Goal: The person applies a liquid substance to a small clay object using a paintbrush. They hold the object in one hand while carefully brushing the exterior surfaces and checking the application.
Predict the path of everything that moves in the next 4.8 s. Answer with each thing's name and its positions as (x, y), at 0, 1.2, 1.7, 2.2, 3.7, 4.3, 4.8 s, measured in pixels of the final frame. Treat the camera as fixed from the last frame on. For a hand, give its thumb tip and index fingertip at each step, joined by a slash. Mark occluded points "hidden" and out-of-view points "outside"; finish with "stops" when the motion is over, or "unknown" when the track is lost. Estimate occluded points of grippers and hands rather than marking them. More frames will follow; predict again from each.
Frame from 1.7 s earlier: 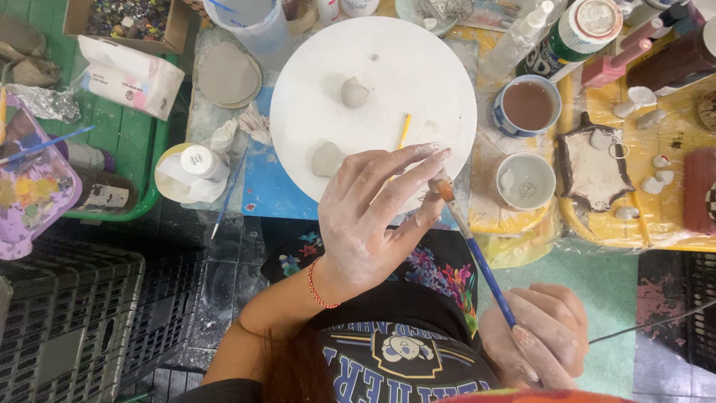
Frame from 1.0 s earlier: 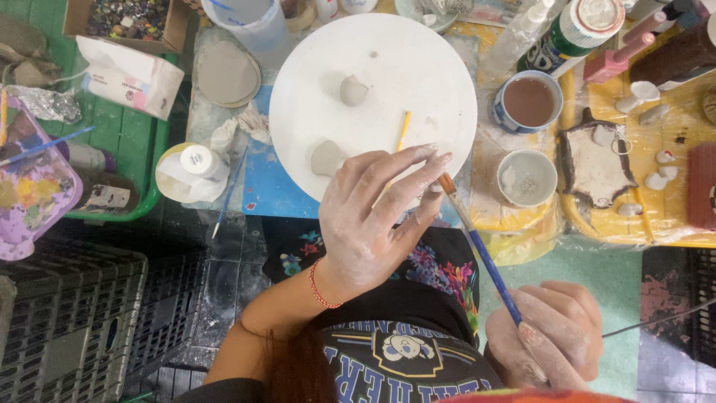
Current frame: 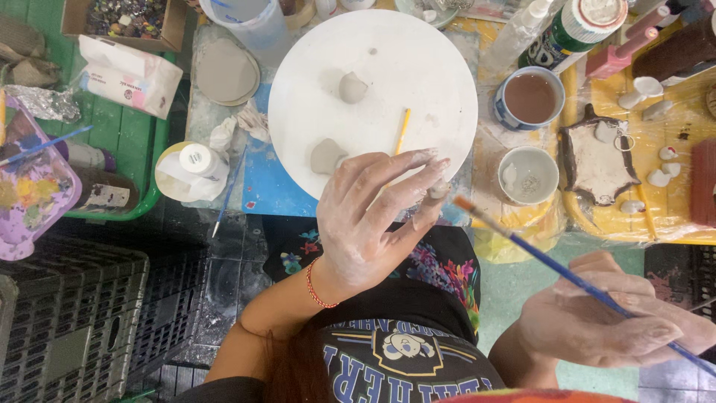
blue-handled flat paintbrush: (573, 278) (557, 277) (571, 262) (584, 254) (581, 277) (539, 295) (523, 305)
small pointed gray clay piece: (436, 186) (435, 191) (440, 181) (446, 192) (440, 216) (437, 221) (425, 211)
left hand: (436, 197)/(439, 165) (432, 201)/(450, 164) (433, 190)/(450, 159) (443, 207)/(447, 174) (434, 251)/(435, 206) (428, 259)/(432, 209) (428, 247)/(415, 198)
right hand: (654, 319)/(652, 288) (634, 320)/(624, 299) (647, 306)/(631, 284) (669, 294)/(668, 272) (622, 282)/(695, 313) (578, 321)/(610, 335) (521, 354)/(535, 330)

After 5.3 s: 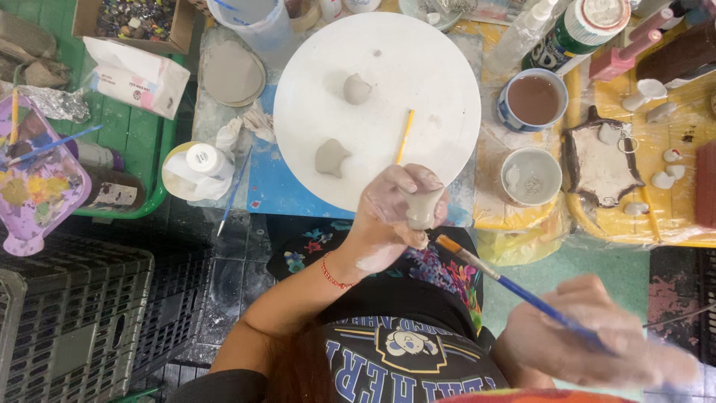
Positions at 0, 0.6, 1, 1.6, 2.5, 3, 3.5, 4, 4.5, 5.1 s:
blue-handled flat paintbrush: (541, 306) (561, 292) (561, 291) (476, 307) (554, 293) (583, 283) (572, 285) (579, 281) (595, 288) (597, 279)
small pointed gray clay piece: (422, 208) (432, 219) (427, 214) (416, 202) (420, 214) (426, 222) (435, 226) (434, 222) (431, 239) (430, 255)
left hand: (424, 250)/(411, 198) (430, 263)/(423, 208) (418, 251)/(421, 204) (399, 231)/(418, 192) (411, 247)/(419, 205) (419, 255)/(429, 213) (427, 264)/(440, 204) (410, 246)/(443, 209) (420, 277)/(441, 223) (420, 292)/(435, 236)
right hand: (564, 351)/(588, 324) (626, 330)/(634, 287) (628, 337)/(638, 304) (480, 321)/(498, 323) (624, 356)/(592, 301) (693, 358)/(634, 302) (683, 342)/(629, 292) (686, 353)/(639, 299) (698, 345)/(641, 302) (710, 331)/(644, 290)

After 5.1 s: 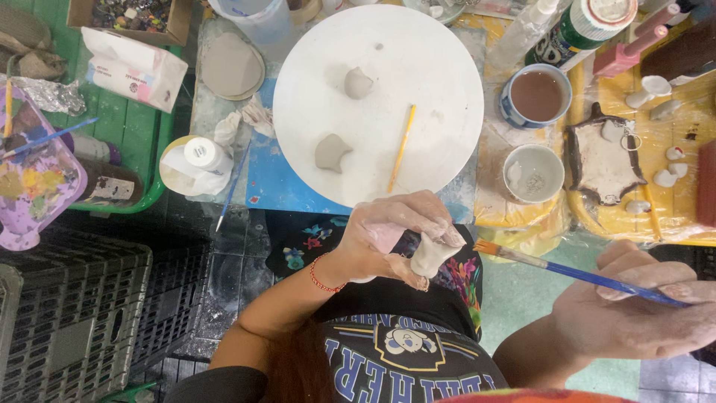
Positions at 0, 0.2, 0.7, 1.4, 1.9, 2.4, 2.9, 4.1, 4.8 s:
blue-handled flat paintbrush: (599, 280) (597, 277) (599, 289) (512, 291) (508, 285) (491, 279) (531, 288) (564, 267) (550, 258)
small pointed gray clay piece: (432, 254) (428, 257) (444, 241) (436, 195) (433, 191) (432, 186) (433, 189) (433, 193) (428, 195)
left hand: (421, 291)/(437, 235) (422, 295)/(432, 234) (443, 255)/(463, 216) (426, 207)/(451, 153) (423, 207)/(447, 152) (422, 210)/(440, 154) (429, 212)/(444, 159) (426, 219)/(448, 163) (426, 224)/(451, 169)
right hand: (713, 332)/(646, 290) (697, 312)/(643, 288) (704, 334)/(647, 294) (518, 350)/(523, 321) (576, 360)/(580, 316) (521, 306)/(543, 323) (620, 372)/(609, 328) (633, 305)/(620, 278) (621, 286)/(603, 266)

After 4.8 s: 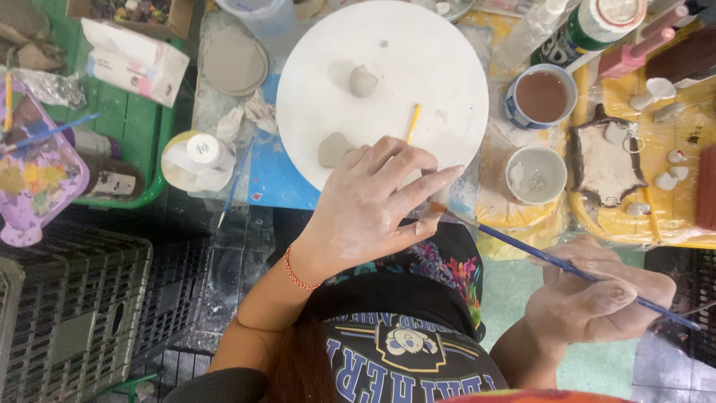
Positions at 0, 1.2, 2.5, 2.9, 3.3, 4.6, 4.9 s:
blue-handled flat paintbrush: (556, 262) (464, 138) (417, 152) (417, 152) (417, 152) (419, 149) (476, 153)
small pointed gray clay piece: (432, 196) (417, 190) (420, 207) (410, 194) (395, 186) (396, 185) (411, 184)
left hand: (429, 225)/(457, 170) (420, 215)/(421, 167) (414, 233)/(415, 184) (402, 216)/(401, 169) (386, 200)/(384, 168) (401, 197)/(400, 167) (410, 207)/(413, 167)
right hand: (628, 290)/(609, 269) (457, 187)/(452, 158) (443, 205)/(449, 197) (425, 196)/(431, 187) (407, 195)/(407, 180) (452, 195)/(467, 194) (544, 182)/(547, 194)

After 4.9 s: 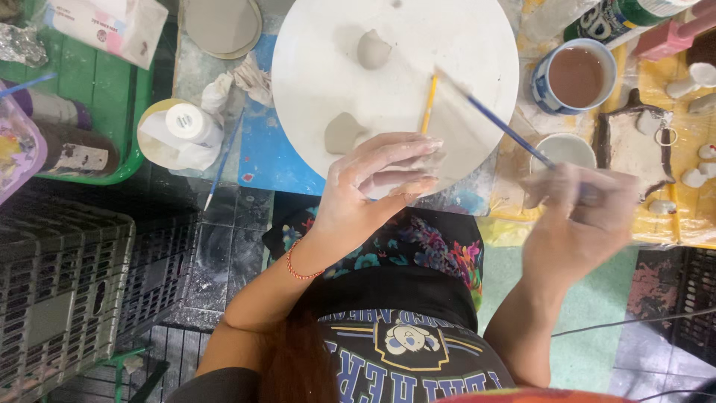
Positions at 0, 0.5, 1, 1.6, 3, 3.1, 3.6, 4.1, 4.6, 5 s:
blue-handled flat paintbrush: (509, 132) (631, 151) (651, 157) (623, 161) (556, 227) (562, 229) (556, 225) (562, 226) (558, 222) (550, 217)
small pointed gray clay piece: (426, 163) (462, 166) (474, 159) (449, 157) (438, 173) stops
left hand: (423, 189)/(431, 145) (447, 184)/(466, 150) (458, 178)/(477, 144) (434, 170)/(451, 135) (432, 189)/(441, 158) stops
right hand: (568, 166)/(570, 179) (682, 195)/(661, 181) (700, 210)/(676, 192) (657, 203)/(640, 194) (657, 268)/(635, 253) (670, 271)/(645, 254) (660, 263)/(637, 248) (668, 263)/(637, 251) (669, 255)/(639, 242) (659, 242)/(629, 234)

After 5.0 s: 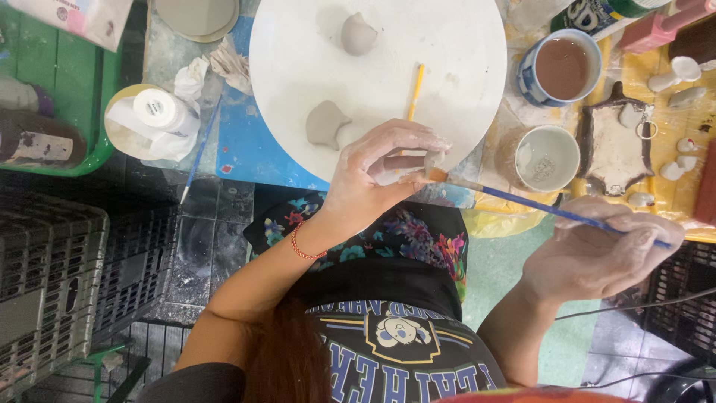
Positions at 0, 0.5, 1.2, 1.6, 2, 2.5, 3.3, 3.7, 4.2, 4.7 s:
blue-handled flat paintbrush: (545, 208) (555, 206) (554, 220) (551, 220) (544, 221) (541, 223) (543, 211) (525, 209) (538, 220) (514, 206)
small pointed gray clay piece: (433, 161) (435, 162) (438, 157) (438, 156) (435, 157) (437, 158) (429, 152) (429, 138) (430, 128) (424, 120)
left hand: (427, 180)/(439, 145) (429, 182)/(445, 144) (434, 177)/(445, 133) (431, 178)/(444, 134) (431, 179)/(444, 134) (427, 184)/(440, 137) (412, 163)/(430, 130) (379, 132)/(428, 118) (354, 115)/(430, 102) (366, 119)/(429, 89)
right hand: (650, 235)/(620, 227) (663, 237)/(635, 225) (610, 287)/(658, 250) (628, 277)/(636, 240) (632, 279)/(623, 248) (651, 257)/(617, 240) (629, 248)/(622, 235) (613, 267)/(602, 251) (623, 271)/(612, 257) (587, 270)/(584, 245)

